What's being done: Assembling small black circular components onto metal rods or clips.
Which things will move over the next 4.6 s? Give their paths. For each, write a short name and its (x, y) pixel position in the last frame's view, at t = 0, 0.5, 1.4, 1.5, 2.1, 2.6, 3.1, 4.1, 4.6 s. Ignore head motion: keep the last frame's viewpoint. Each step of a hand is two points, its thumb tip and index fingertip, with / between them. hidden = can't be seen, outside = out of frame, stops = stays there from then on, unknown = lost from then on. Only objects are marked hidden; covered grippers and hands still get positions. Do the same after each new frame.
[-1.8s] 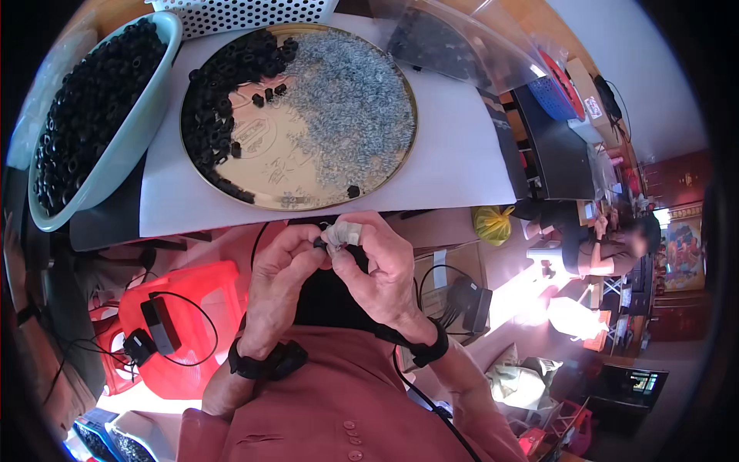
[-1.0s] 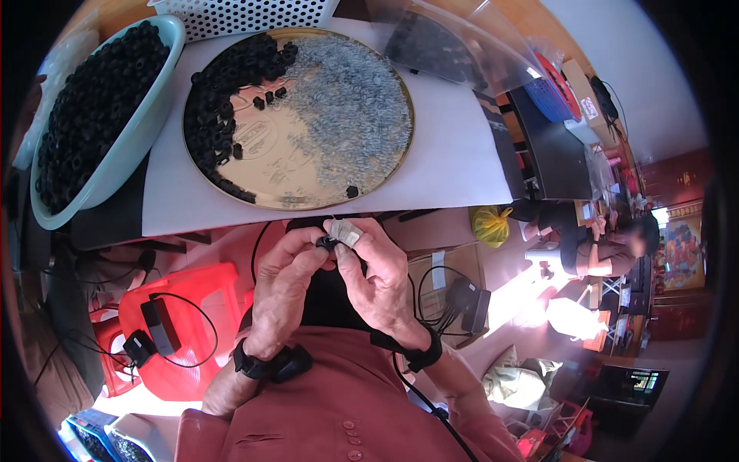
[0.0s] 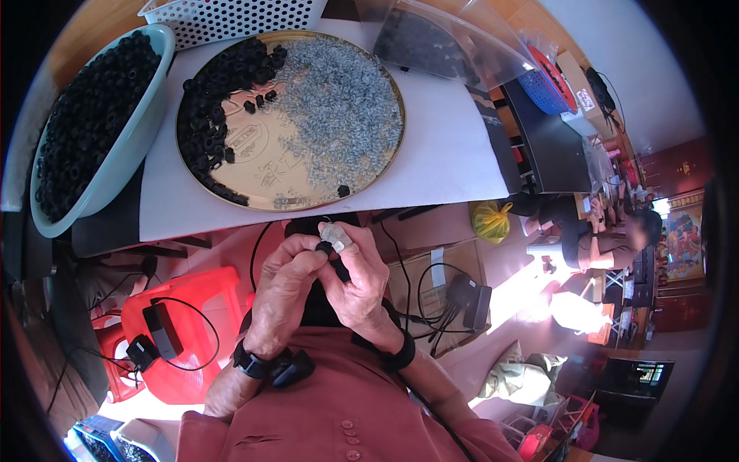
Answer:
small black ring component: (326, 248) (328, 248) (327, 244) (330, 248) hidden hidden hidden hidden (442, 16)
left hand: (316, 255)/(321, 246) (319, 254)/(327, 243) (319, 249)/(325, 236) (324, 257)/(326, 242) (319, 253)/(314, 225) (301, 247)/(307, 230) (284, 245)/(294, 233) (301, 254)/(309, 245) (308, 259)/(318, 250)
right hand: (318, 256)/(325, 225) (317, 258)/(328, 234) (325, 261)/(329, 235) (339, 250)/(337, 232) (396, 129)/(387, 123) (313, 2)/outside (254, 71)/(254, 73) outside/(444, 14) (423, 18)/(436, 48)

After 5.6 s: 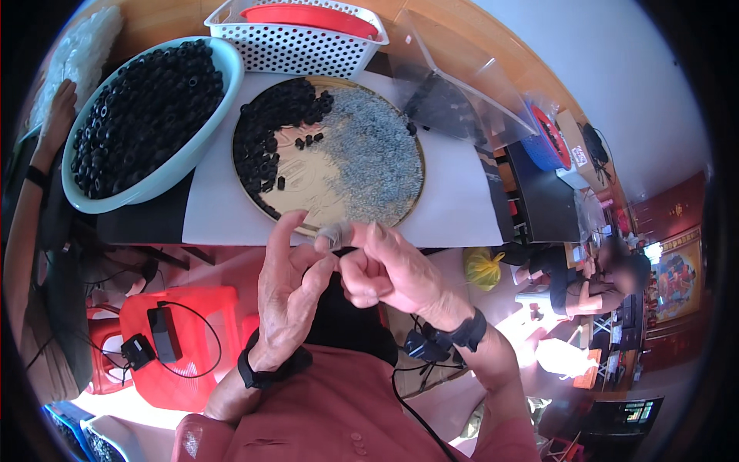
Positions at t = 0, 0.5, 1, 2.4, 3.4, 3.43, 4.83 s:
small black ring component: (411, 128) (411, 128) (411, 128) (411, 128) (411, 128) (411, 128) (460, 70)
left hand: (322, 258)/(312, 220) (318, 279)/(337, 280) (309, 277)/(317, 298) (342, 297)/(342, 299) (344, 293)/(344, 290) (344, 293)/(345, 290) (357, 301)/(355, 302)
right hand: (377, 217)/(318, 248) (385, 259)/(340, 286) (414, 280)/(395, 320) (381, 300)/(357, 339) (446, 134)/(445, 121) (440, 132)/(438, 121) (471, 65)/(470, 65)

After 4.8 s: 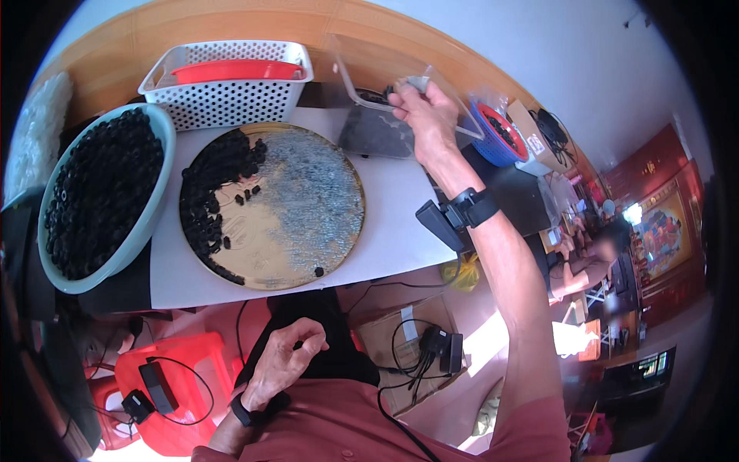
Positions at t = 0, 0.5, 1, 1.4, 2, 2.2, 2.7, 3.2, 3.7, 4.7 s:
small black ring component: hidden hidden (236, 222) (264, 306) (275, 303) (270, 299) (255, 284) (247, 290) (225, 307) (260, 299)
left hand: (320, 339)/(321, 339) (303, 332)/(307, 334) (273, 326)/(286, 318) (249, 303)/(265, 285) (273, 316)/(271, 294) (268, 312)/(266, 289) (253, 296)/(250, 280) (245, 301)/(240, 285) (223, 314)/(225, 305) (256, 306)/(264, 291)
right hand: (400, 84)/(399, 84) (242, 192)/(228, 181) (250, 230)/(240, 213) (277, 313)/(268, 295) (292, 307)/(293, 296) (286, 303)/(285, 293) (270, 284)/(269, 279) (261, 290)/(255, 279) (244, 232)/(246, 222) (275, 285)/(268, 273)

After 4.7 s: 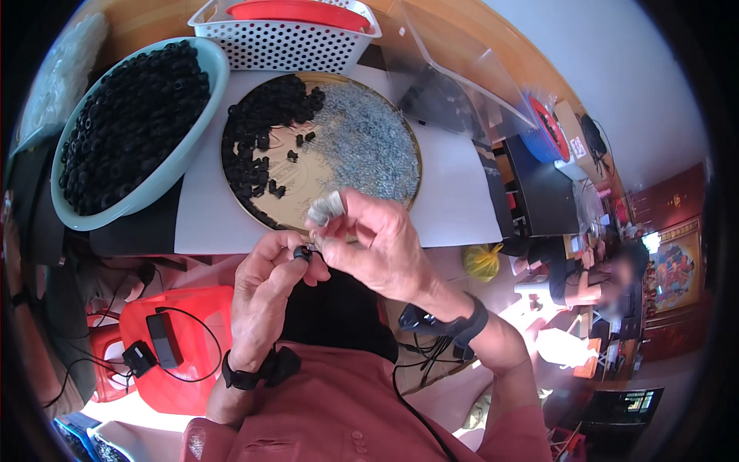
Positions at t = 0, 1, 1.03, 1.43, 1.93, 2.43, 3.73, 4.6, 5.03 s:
small black ring component: (303, 253) (313, 254) (309, 253) (289, 255) (290, 253) (330, 257) (351, 262) (352, 265) (378, 235)
left hand: (297, 261)/(308, 245) (307, 258)/(321, 238) (303, 259)/(317, 239) (285, 261)/(295, 249) (285, 261)/(296, 247) (323, 264)/(336, 242) (347, 272)/(350, 259) (344, 271)/(357, 268) (339, 259)/(362, 267)
right hand: (325, 239)/(318, 224) (320, 251)/(317, 241) (317, 248)/(315, 239) (295, 194)/(293, 179) (307, 213)/(296, 201) (344, 249)/(332, 236) (341, 271)/(357, 243) (345, 274)/(358, 251) (378, 236)/(386, 211)

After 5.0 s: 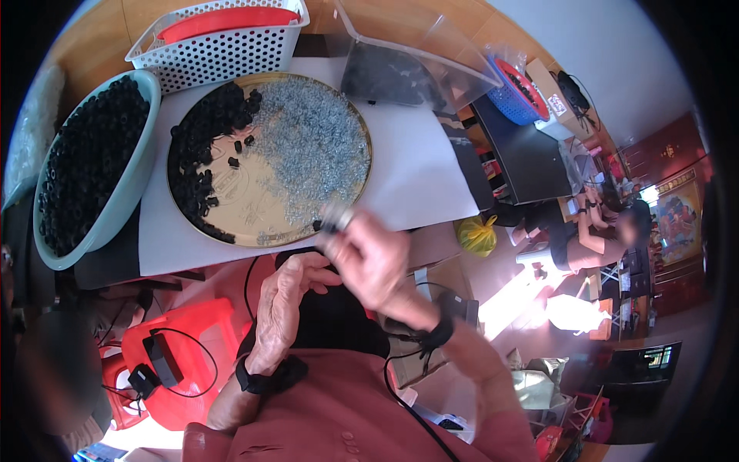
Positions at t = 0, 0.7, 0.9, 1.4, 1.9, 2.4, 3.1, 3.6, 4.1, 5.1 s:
left hand: (293, 259)/(325, 264) (277, 263)/(310, 267) (275, 266)/(306, 269) (284, 273)/(310, 273) (286, 275)/(309, 275) (290, 285)/(311, 282) (256, 295)/(274, 287) (263, 290)/(279, 285) (244, 274)/(261, 272) (227, 248)/(238, 232)
right hand: (330, 229)/(333, 201) (255, 145)/(250, 138) (249, 165)/(242, 156) (269, 143)/(257, 137) (281, 169)/(275, 156) (310, 177)/(304, 165) (324, 172)/(323, 164) (323, 180)/(320, 170) (235, 175)/(227, 165) (252, 251)/(241, 230)

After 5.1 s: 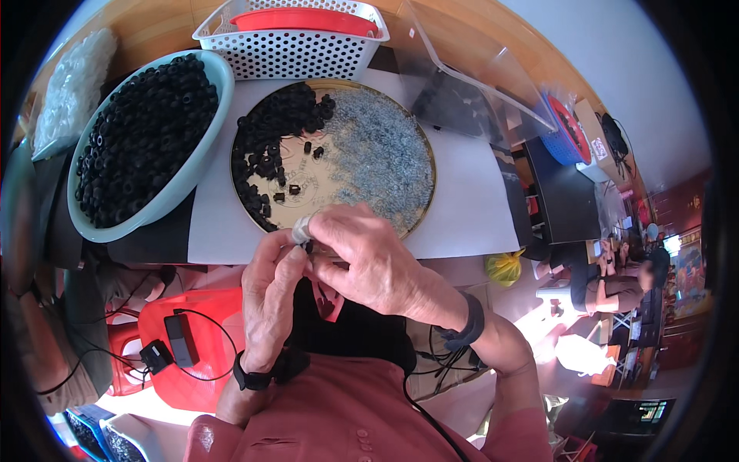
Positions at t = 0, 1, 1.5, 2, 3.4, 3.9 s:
small black ring component: (307, 246) (315, 265) (320, 255) (330, 268) (331, 266) (335, 264)
left hand: (290, 252)/(301, 237) (306, 268)/(316, 262) (315, 260)/(325, 247) (322, 273)/(333, 263) (320, 272)/(333, 251) (325, 269)/(337, 250)
right hand: (316, 259)/(310, 238) (327, 207)/(320, 191) (336, 252)/(329, 239) (333, 232)/(328, 226) (351, 257)/(341, 252) (345, 259)/(336, 245)

